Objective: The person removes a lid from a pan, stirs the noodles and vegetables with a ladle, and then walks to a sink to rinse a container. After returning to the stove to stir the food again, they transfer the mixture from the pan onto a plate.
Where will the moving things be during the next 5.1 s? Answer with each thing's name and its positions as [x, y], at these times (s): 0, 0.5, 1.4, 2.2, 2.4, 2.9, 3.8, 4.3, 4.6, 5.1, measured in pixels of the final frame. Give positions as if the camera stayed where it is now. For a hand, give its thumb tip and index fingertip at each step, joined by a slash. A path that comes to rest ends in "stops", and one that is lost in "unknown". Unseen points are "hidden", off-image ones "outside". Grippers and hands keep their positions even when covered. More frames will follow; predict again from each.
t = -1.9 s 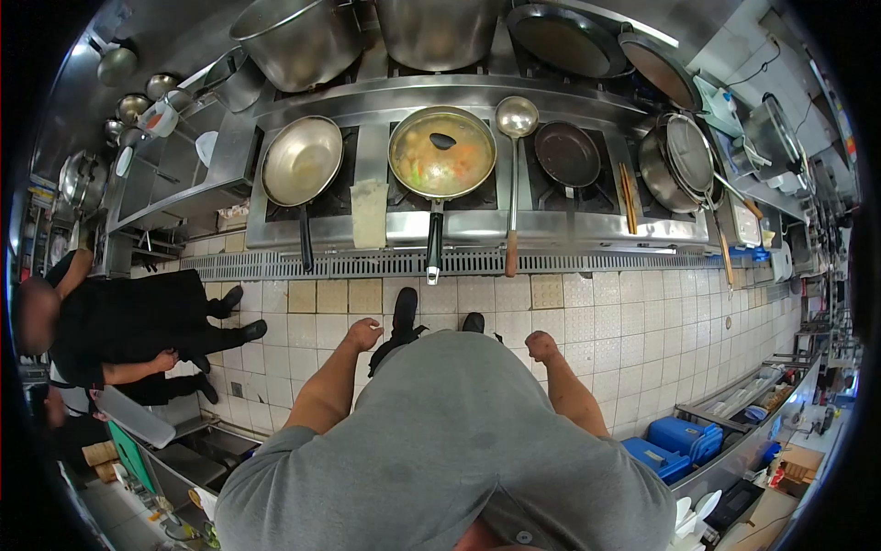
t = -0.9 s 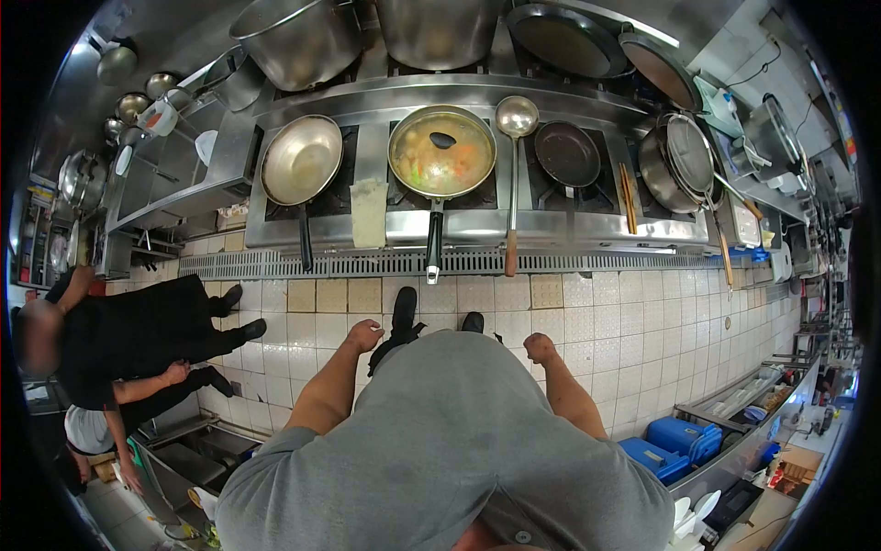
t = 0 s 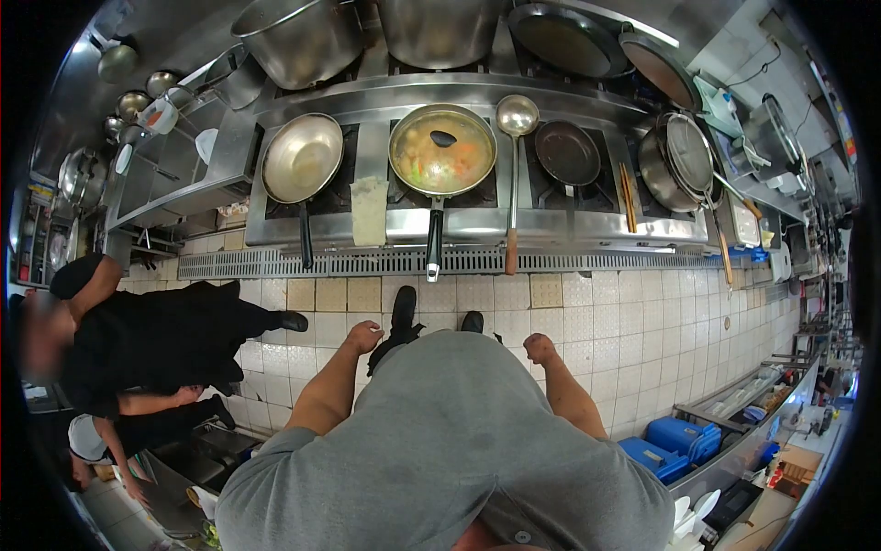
left hand: [383, 330]/[378, 326] [384, 327]/[377, 322] [383, 327]/[376, 324] [384, 326]/[378, 322] [384, 326]/[378, 322] [383, 324]/[378, 319] [384, 325]/[378, 321] [393, 319]/[388, 319] [405, 299]/[404, 293] [395, 280]/[389, 279]
right hand: [528, 345]/[526, 347] [527, 340]/[529, 342] [525, 342]/[529, 345] [524, 339]/[529, 345] [524, 338]/[528, 344] [526, 336]/[529, 343] [527, 341]/[527, 343] [534, 340]/[535, 343] [541, 372]/[539, 374] [512, 361]/[514, 365]

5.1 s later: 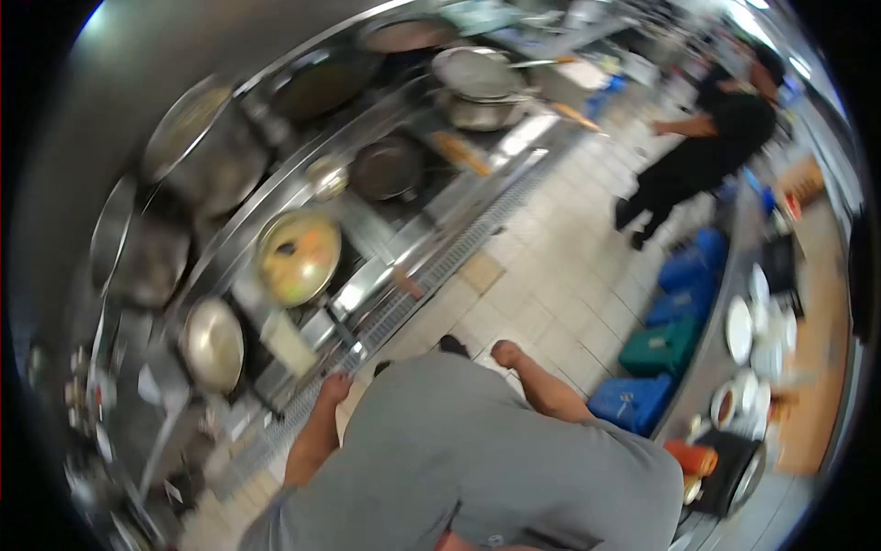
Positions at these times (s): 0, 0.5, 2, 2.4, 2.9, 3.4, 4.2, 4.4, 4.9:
left hand: [350, 376]/[346, 378] [381, 407]/[374, 406] [382, 399]/[377, 399] [387, 411]/[379, 410] stops
right hand: [492, 351]/[496, 353] [505, 332]/[510, 336] [497, 333]/[502, 336] [497, 321]/[503, 325] [505, 331]/[505, 329] [507, 331]/[508, 330] [498, 327]/[504, 329] stops

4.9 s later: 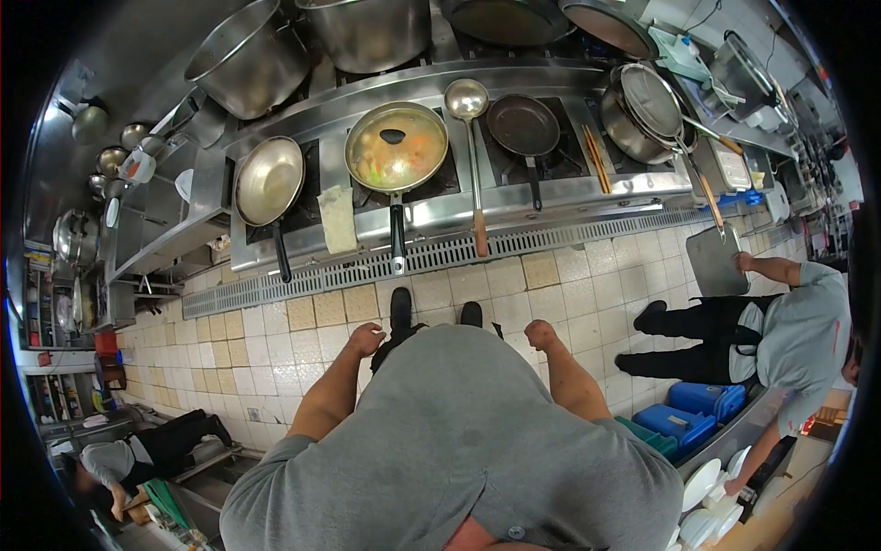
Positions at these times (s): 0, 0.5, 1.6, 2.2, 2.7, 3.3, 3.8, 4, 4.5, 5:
left hand: [386, 332]/[380, 327] [386, 334]/[381, 328] [387, 329]/[382, 325] [392, 323]/[386, 319] [397, 320]/[392, 316] [396, 311]/[392, 310] [408, 299]/[405, 297] [410, 295]/[407, 294] [409, 301]/[403, 296] [385, 338]/[380, 336]
right hand: [527, 329]/[531, 335] [532, 332]/[537, 335] [527, 335]/[529, 339] [528, 328]/[527, 331] [542, 330]/[540, 337] [540, 340]/[539, 342] [550, 351]/[548, 355] [550, 363]/[548, 365] [535, 374]/[539, 368] [536, 319]/[539, 325]

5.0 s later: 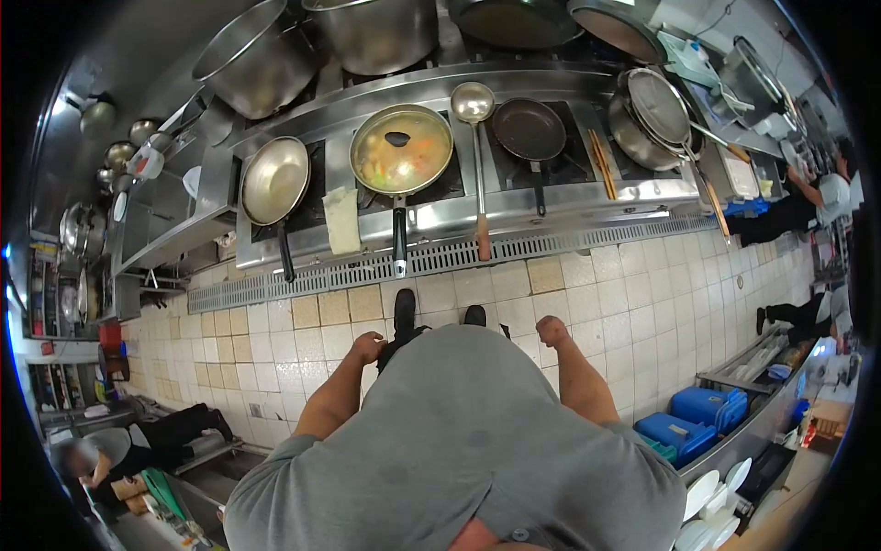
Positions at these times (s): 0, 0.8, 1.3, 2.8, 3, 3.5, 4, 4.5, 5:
left hand: [386, 340]/[382, 337] [389, 323]/[384, 317] [397, 324]/[392, 320] [396, 330]/[391, 325] [395, 330]/[390, 324] [396, 328]/[390, 322] [389, 338]/[383, 331] [352, 368]/[348, 364] [315, 453]/[312, 453]
right hand: [538, 325]/[540, 330] [538, 347]/[539, 350] [533, 343]/[533, 348] [537, 337]/[537, 344] [537, 333]/[539, 342] [539, 338]/[541, 341] [530, 343]/[532, 347] [502, 335]/[507, 340] [406, 388]/[413, 388]

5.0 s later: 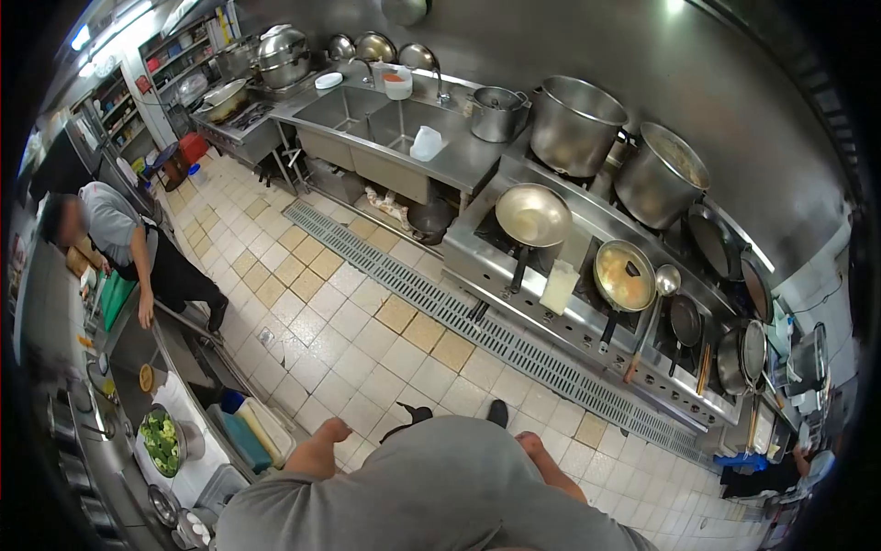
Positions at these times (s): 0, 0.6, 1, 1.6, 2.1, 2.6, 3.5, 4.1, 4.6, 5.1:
glass lid with black knob: [626, 274] [626, 274] [626, 274] [629, 276] [640, 262] [631, 123] [628, 123] [630, 122] [666, 140] hidden
long steel ladle with wooden handle: [648, 325] [648, 325] [648, 325] [642, 319] [683, 326] [687, 363] [669, 339] [658, 329] [645, 329] [628, 316]
left hand: [352, 429]/[343, 425] [404, 415]/[398, 413] [436, 352]/[436, 351] [646, 274]/[655, 260] [648, 250]/[655, 245] [643, 110]/[647, 104] [640, 113]/[643, 110] [633, 95]/[639, 90] [611, 309]/[606, 311] [627, 318]/[622, 327]
right hand: [516, 434]/[517, 438] [533, 423]/[532, 423] [643, 387]/[634, 390] [628, 336]/[621, 344] [657, 351]/[661, 352] [672, 362]/[666, 363] [656, 346]/[652, 349] [657, 345]/[655, 346] [657, 340]/[657, 340] [658, 347]/[658, 333]

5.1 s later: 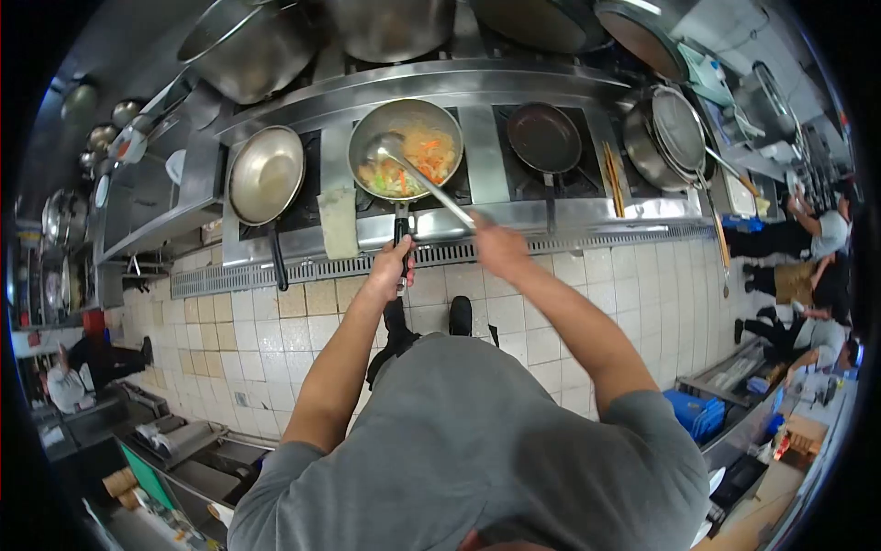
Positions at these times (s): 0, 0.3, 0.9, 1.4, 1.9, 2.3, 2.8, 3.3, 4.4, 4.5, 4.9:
long steel ladle with wooden handle: [440, 196] [449, 180] [465, 198] [437, 216] [437, 206] [417, 197] [454, 192] [459, 187] [438, 205] [438, 197] [450, 195]
left hand: [409, 233]/[414, 244] [415, 237]/[420, 249] [411, 234]/[412, 247] [405, 237]/[406, 249] [404, 240]/[404, 251] [402, 241]/[401, 252] stops
right hand: [485, 238]/[480, 212] [504, 224]/[496, 196] [493, 237]/[493, 219] [451, 224]/[434, 227] [437, 253]/[438, 251] [424, 235]/[429, 231] [503, 230]/[492, 201] [490, 228]/[488, 207] [456, 219]/[437, 224] [443, 224]/[437, 230] [454, 244]/[455, 238]

